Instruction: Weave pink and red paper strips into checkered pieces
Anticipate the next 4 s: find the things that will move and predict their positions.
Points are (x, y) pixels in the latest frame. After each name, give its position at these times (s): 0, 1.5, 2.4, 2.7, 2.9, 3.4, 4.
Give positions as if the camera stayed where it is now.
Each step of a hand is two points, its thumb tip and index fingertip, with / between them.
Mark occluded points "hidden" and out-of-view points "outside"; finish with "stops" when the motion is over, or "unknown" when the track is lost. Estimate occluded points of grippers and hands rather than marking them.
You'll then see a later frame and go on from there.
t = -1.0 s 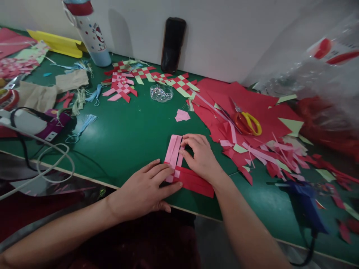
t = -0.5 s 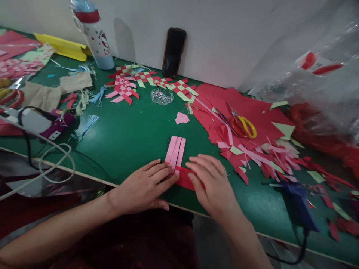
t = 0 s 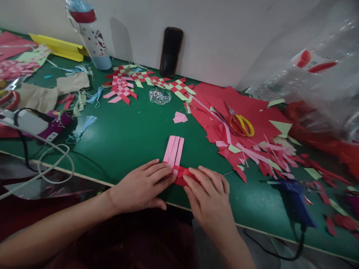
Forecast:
left hand: (168, 213)/(176, 177) (172, 211)/(178, 177) (169, 216)/(176, 176) (159, 214)/(165, 179) (157, 212)/(165, 180) (172, 207)/(176, 171) (176, 207)/(177, 169)
right hand: (189, 185)/(186, 178) (224, 189)/(222, 177) (185, 183)/(182, 172) (184, 182)/(182, 171) (185, 182)/(183, 171) (185, 182)/(182, 171) (180, 180)/(181, 170)

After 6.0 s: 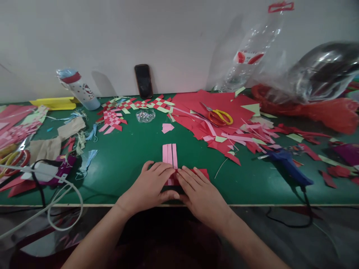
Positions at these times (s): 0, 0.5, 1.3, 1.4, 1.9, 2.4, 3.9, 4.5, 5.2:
pink and red woven paper piece: (174, 176) (173, 185) (174, 184) (174, 184) (173, 184) (173, 185) (185, 173) (181, 171) (182, 156)
left hand: (181, 195)/(176, 172) (167, 216)/(167, 176) (176, 205)/(175, 168) (176, 205)/(176, 168) (166, 200)/(161, 177) (173, 206)/(168, 178) (177, 190)/(180, 161) (178, 180)/(173, 174) (172, 159)/(167, 141)
right hand: (178, 191)/(175, 175) (180, 211)/(177, 187) (182, 199)/(180, 175) (183, 198)/(180, 175) (179, 199)/(179, 175) (180, 199)/(179, 175) (192, 180)/(188, 178) (188, 177)/(187, 181) (190, 161)/(188, 162)

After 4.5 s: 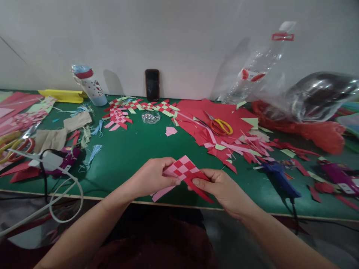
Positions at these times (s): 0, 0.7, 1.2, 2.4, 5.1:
pink and red woven paper piece: (183, 173) (186, 159) (169, 175) (168, 180) (170, 174)
blue hot glue gun: (279, 178) (279, 178) (279, 178) (279, 178) (279, 191)
left hand: (180, 181)/(176, 175) (178, 160)/(174, 144) (159, 184)/(164, 177) (159, 191)/(162, 184) (174, 198)/(174, 177)
right hand: (191, 179)/(188, 183) (193, 164)/(190, 165) (182, 176)/(173, 175) (172, 195)/(167, 179) (261, 197)/(254, 196)

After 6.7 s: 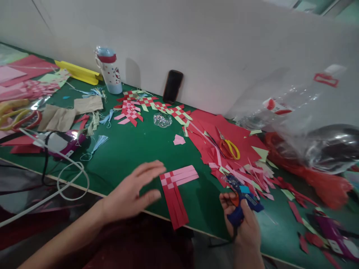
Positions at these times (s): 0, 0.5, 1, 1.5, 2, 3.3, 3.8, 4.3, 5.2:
pink and red woven paper piece: (171, 182) (171, 182) (171, 182) (173, 181) (177, 181) (172, 174) (168, 173) (170, 176) (170, 175)
blue hot glue gun: (242, 200) (243, 199) (245, 202) (246, 205) (243, 205) (242, 205) (244, 204) (231, 217) (229, 219)
right hand: (242, 197)/(234, 197) (244, 198)/(235, 197) (246, 202)/(236, 199) (243, 203)/(236, 201) (238, 204)/(230, 202) (233, 203)/(227, 202) (236, 203)/(229, 202) (225, 221)/(215, 219) (225, 225)/(214, 220)

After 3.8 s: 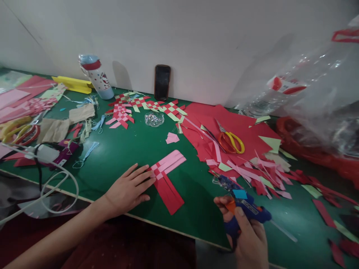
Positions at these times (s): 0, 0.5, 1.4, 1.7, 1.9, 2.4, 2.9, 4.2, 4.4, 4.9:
blue hot glue gun: (245, 206) (228, 222) (226, 224) (226, 228) (227, 219) (206, 205) (222, 214) (177, 205) stops
left hand: (149, 195)/(156, 181) (163, 192)/(164, 186) (163, 190)/(164, 188) (163, 188)/(162, 190) (163, 188)/(162, 190) (165, 196)/(165, 188) (166, 182)/(165, 185) (155, 176)/(163, 182) stops
right hand: (234, 205)/(227, 204) (220, 227)/(211, 224) (220, 232)/(210, 226) (220, 234)/(210, 229) (210, 221)/(209, 216) (194, 208)/(194, 202) (208, 214)/(204, 211) (170, 211)/(172, 198) stops

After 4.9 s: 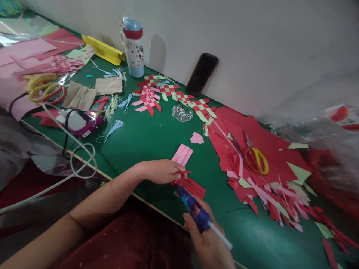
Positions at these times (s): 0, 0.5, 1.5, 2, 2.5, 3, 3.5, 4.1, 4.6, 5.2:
blue hot glue gun: (195, 208) (194, 209) (193, 208) (194, 208) (193, 209) (194, 208) (194, 208) (194, 209) (199, 208) (255, 228)
right hand: (188, 213)/(190, 199) (188, 212)/(189, 197) (188, 211)/(189, 197) (189, 210)/(190, 196) (188, 210)/(188, 196) (188, 211)/(189, 198) (187, 210)/(190, 197) (188, 211)/(190, 199) (193, 211)/(192, 205) (261, 246)/(246, 216)

